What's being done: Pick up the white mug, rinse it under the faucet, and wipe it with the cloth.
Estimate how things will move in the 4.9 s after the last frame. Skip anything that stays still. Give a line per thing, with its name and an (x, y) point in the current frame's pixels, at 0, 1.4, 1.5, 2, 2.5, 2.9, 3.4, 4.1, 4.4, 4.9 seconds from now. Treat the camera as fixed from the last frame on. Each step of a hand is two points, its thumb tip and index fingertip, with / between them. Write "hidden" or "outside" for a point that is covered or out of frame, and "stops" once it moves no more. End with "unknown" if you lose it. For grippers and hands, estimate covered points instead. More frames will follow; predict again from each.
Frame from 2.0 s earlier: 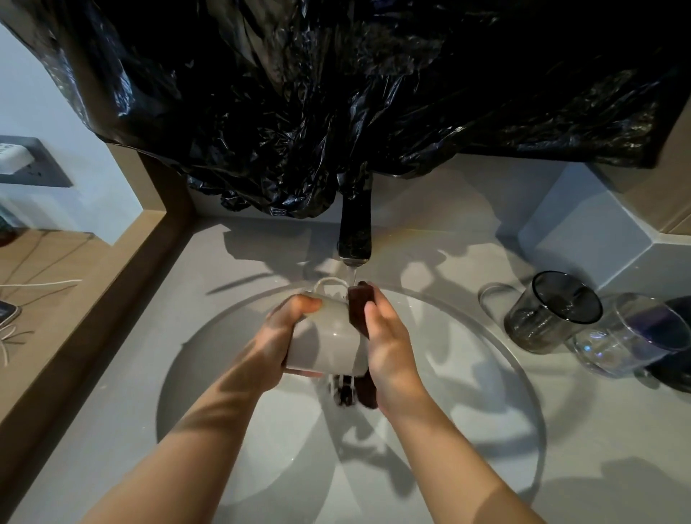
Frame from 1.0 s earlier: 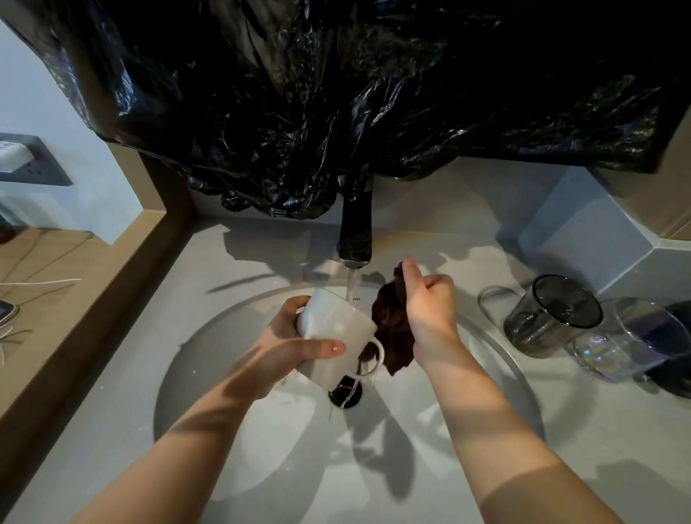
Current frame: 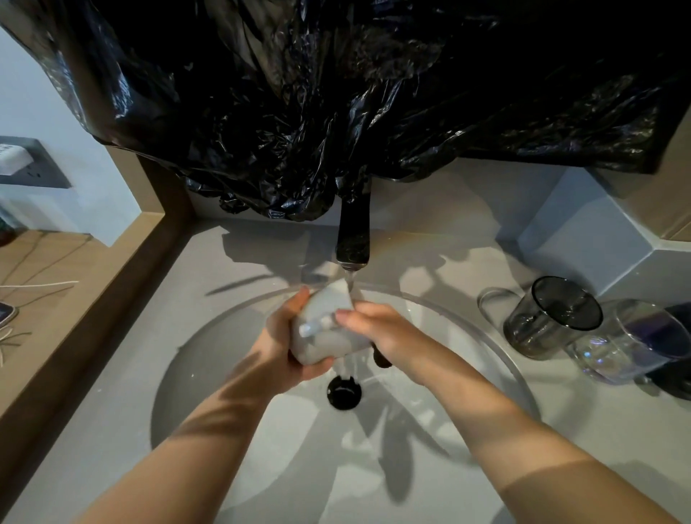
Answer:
white mug: (327, 324) (322, 329) (325, 330) (345, 327) (345, 324) (353, 334) (349, 323) (316, 328) (322, 332) (328, 333)
brown cloth: (381, 355) (372, 300) (380, 305) (384, 376) (375, 372) (374, 384) (376, 368) (383, 357) (371, 301) (380, 388)
left hand: (313, 293)/(332, 315) (324, 292)/(334, 319) (325, 292)/(335, 316) (333, 297)/(335, 290) (329, 298)/(337, 283) (344, 304)/(341, 290) (320, 271)/(333, 287) (313, 311)/(332, 332) (312, 317)/(327, 337) (313, 311)/(325, 325)
right hand: (322, 319)/(319, 324) (352, 379)/(333, 347) (356, 387)/(337, 361) (333, 327)/(330, 319) (336, 329)/(332, 312) (355, 313)/(339, 310) (341, 304)/(329, 304) (320, 353)/(315, 333) (341, 378)/(324, 350) (325, 385)/(326, 365)

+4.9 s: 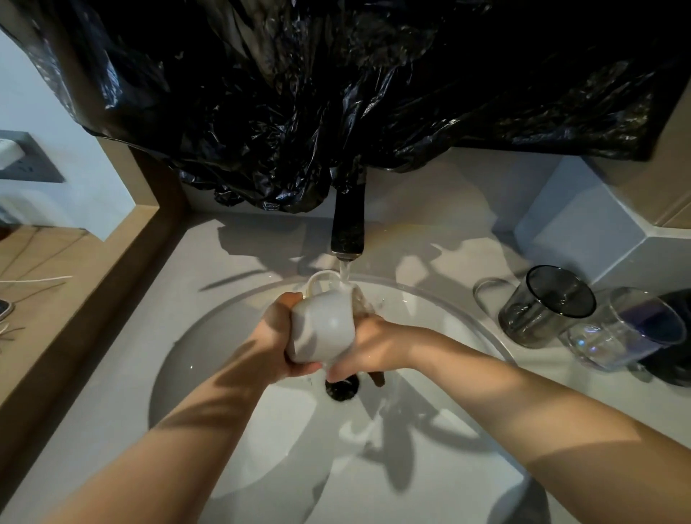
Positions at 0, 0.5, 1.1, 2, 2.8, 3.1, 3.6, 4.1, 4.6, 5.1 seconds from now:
white mug: (324, 324) (353, 320) (339, 313) (346, 334) (350, 332) (354, 327) (354, 335) (351, 331) (348, 340) (351, 323)
brown cloth: (376, 377) (368, 361) (396, 313) (390, 328) (385, 359) (378, 367) (387, 366) (404, 376) (406, 374) (400, 375)
left hand: (309, 302)/(321, 316) (350, 287)/(348, 278) (338, 278)/(351, 314) (314, 284)/(307, 318) (326, 304)/(322, 314) (329, 299)/(322, 322) (324, 319)/(329, 338) (356, 304)/(348, 324) (313, 321)/(311, 325) (327, 303)/(318, 327)
right hand: (322, 375)/(322, 356) (356, 283)/(347, 300) (323, 345)/(328, 327) (406, 271)/(394, 288) (396, 308)/(384, 316) (394, 298)/(367, 324) (382, 336)/(376, 316) (400, 343)/(396, 340) (407, 347)/(404, 342) (397, 341)/(396, 340)

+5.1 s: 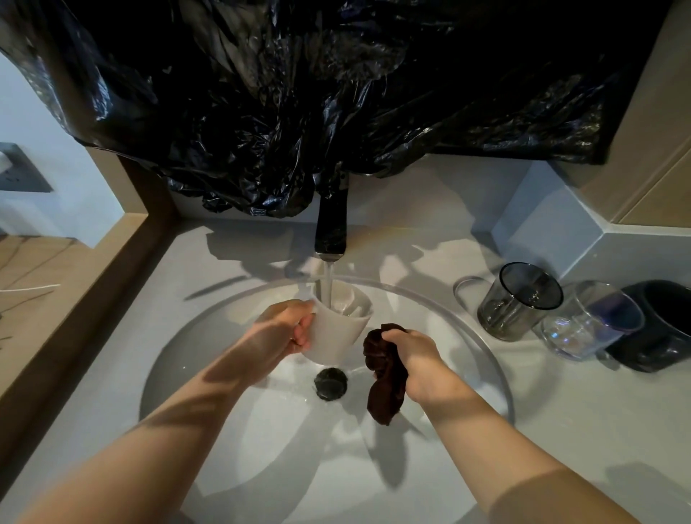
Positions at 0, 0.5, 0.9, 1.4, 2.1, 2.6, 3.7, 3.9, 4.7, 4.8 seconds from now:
white mug: (337, 322) (313, 327) (289, 317) (286, 324) (293, 340) (281, 301) (293, 334) (294, 332) (317, 358) (320, 357)
brown cloth: (385, 372) (379, 375) (377, 375) (380, 375) (378, 333) (371, 230) (387, 399) (390, 397) (389, 388) (394, 382)
left hand: (313, 304)/(305, 326) (314, 314)/(304, 333) (310, 335)/(304, 338) (290, 350)/(293, 354) (260, 320)/(266, 324) (240, 277)/(231, 297) (309, 366)/(297, 368) (306, 366)/(295, 364) (307, 337)/(296, 362) (308, 325)/(298, 355)
right hand: (382, 339)/(382, 338) (375, 338)/(372, 341) (372, 337)/(370, 341) (375, 339)/(372, 342) (367, 282)/(364, 310) (367, 156)/(358, 179) (361, 348)/(375, 374) (363, 345)/(377, 369) (369, 330)/(376, 351) (381, 319)/(382, 343)

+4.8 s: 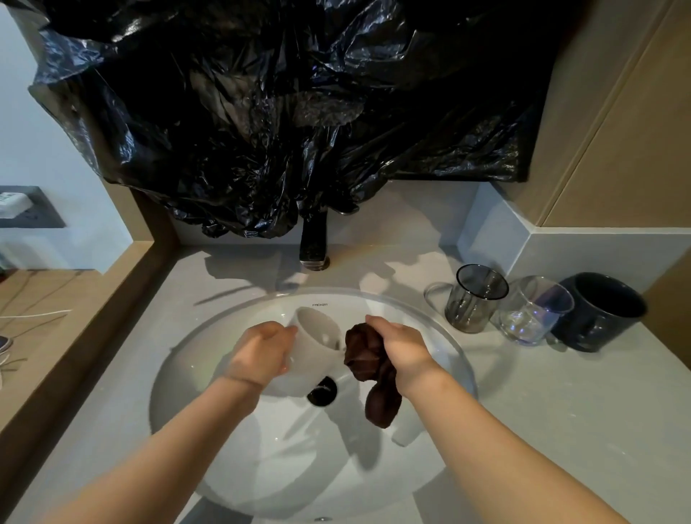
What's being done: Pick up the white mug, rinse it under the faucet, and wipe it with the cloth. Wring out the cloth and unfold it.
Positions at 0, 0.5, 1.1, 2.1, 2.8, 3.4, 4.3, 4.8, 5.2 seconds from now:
white mug: (308, 350) (430, 313) (678, 371) (665, 320) (670, 324) stops
brown cloth: (373, 370) (490, 332) outside outside (501, 346) (388, 343) (398, 333) (377, 334) (378, 354)
left hand: (296, 323)/(288, 348) (397, 293)/(399, 318) (638, 355)/(669, 385) (648, 332)/(657, 340) (476, 327)/(496, 360) (351, 307)/(354, 318) (372, 331)/(371, 317) (385, 355)/(395, 350) (391, 394)/(376, 375)
right hand: (358, 315)/(360, 337) (496, 272)/(485, 285) outside outside (525, 290)/(500, 301) (403, 311)/(393, 295) (403, 320)/(405, 311) (408, 333)/(386, 295) (388, 352)/(375, 332)

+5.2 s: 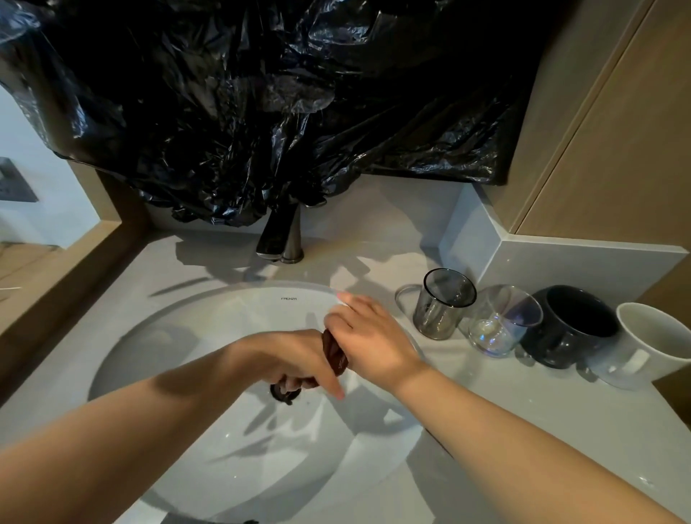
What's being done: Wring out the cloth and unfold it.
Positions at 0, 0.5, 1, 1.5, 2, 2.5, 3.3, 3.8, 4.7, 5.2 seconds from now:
brown cloth: (333, 354) (336, 349) (332, 343) (327, 351) (336, 345) (330, 345) (332, 341) (331, 339) (329, 337) (346, 317)
left hand: (339, 398)/(327, 376) (324, 339)/(330, 333) (331, 354)/(330, 336) (336, 390)/(325, 378) (324, 340)/(329, 328) (318, 338)/(327, 323) (330, 371)/(320, 355) (316, 324)/(324, 319) (321, 323)/(309, 323) (334, 297)/(336, 291)
right hand: (346, 353)/(333, 332) (340, 374)/(346, 364) (329, 354)/(334, 348) (341, 346)/(317, 312) (343, 359)/(341, 357) (324, 378)/(337, 360) (352, 335)/(345, 323) (334, 373)/(335, 361) (337, 373)/(344, 359) (338, 316)/(341, 309)

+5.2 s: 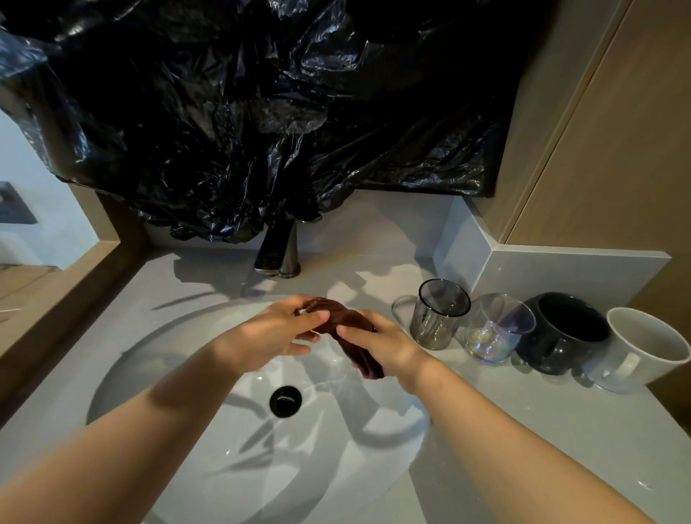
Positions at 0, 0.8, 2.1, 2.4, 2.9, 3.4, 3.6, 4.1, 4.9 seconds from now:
brown cloth: (343, 328) (329, 285) (336, 343) (332, 336) (330, 337) (330, 331) (326, 334) (351, 351) (331, 318)
left hand: (331, 310)/(333, 303) (307, 267)/(302, 260) (317, 280)/(335, 272) (324, 342)/(318, 299) (290, 299)/(281, 297) (296, 309)/(294, 283) (298, 299)/(295, 301) (324, 314)/(344, 332) (279, 292)/(289, 282)
right hand: (335, 328)/(339, 321) (366, 290)/(375, 288) (362, 286)/(334, 295) (348, 295)/(342, 279) (353, 307)/(374, 298) (364, 312)/(357, 281) (361, 303)/(358, 301) (371, 276)/(373, 279) (376, 315)/(370, 292)

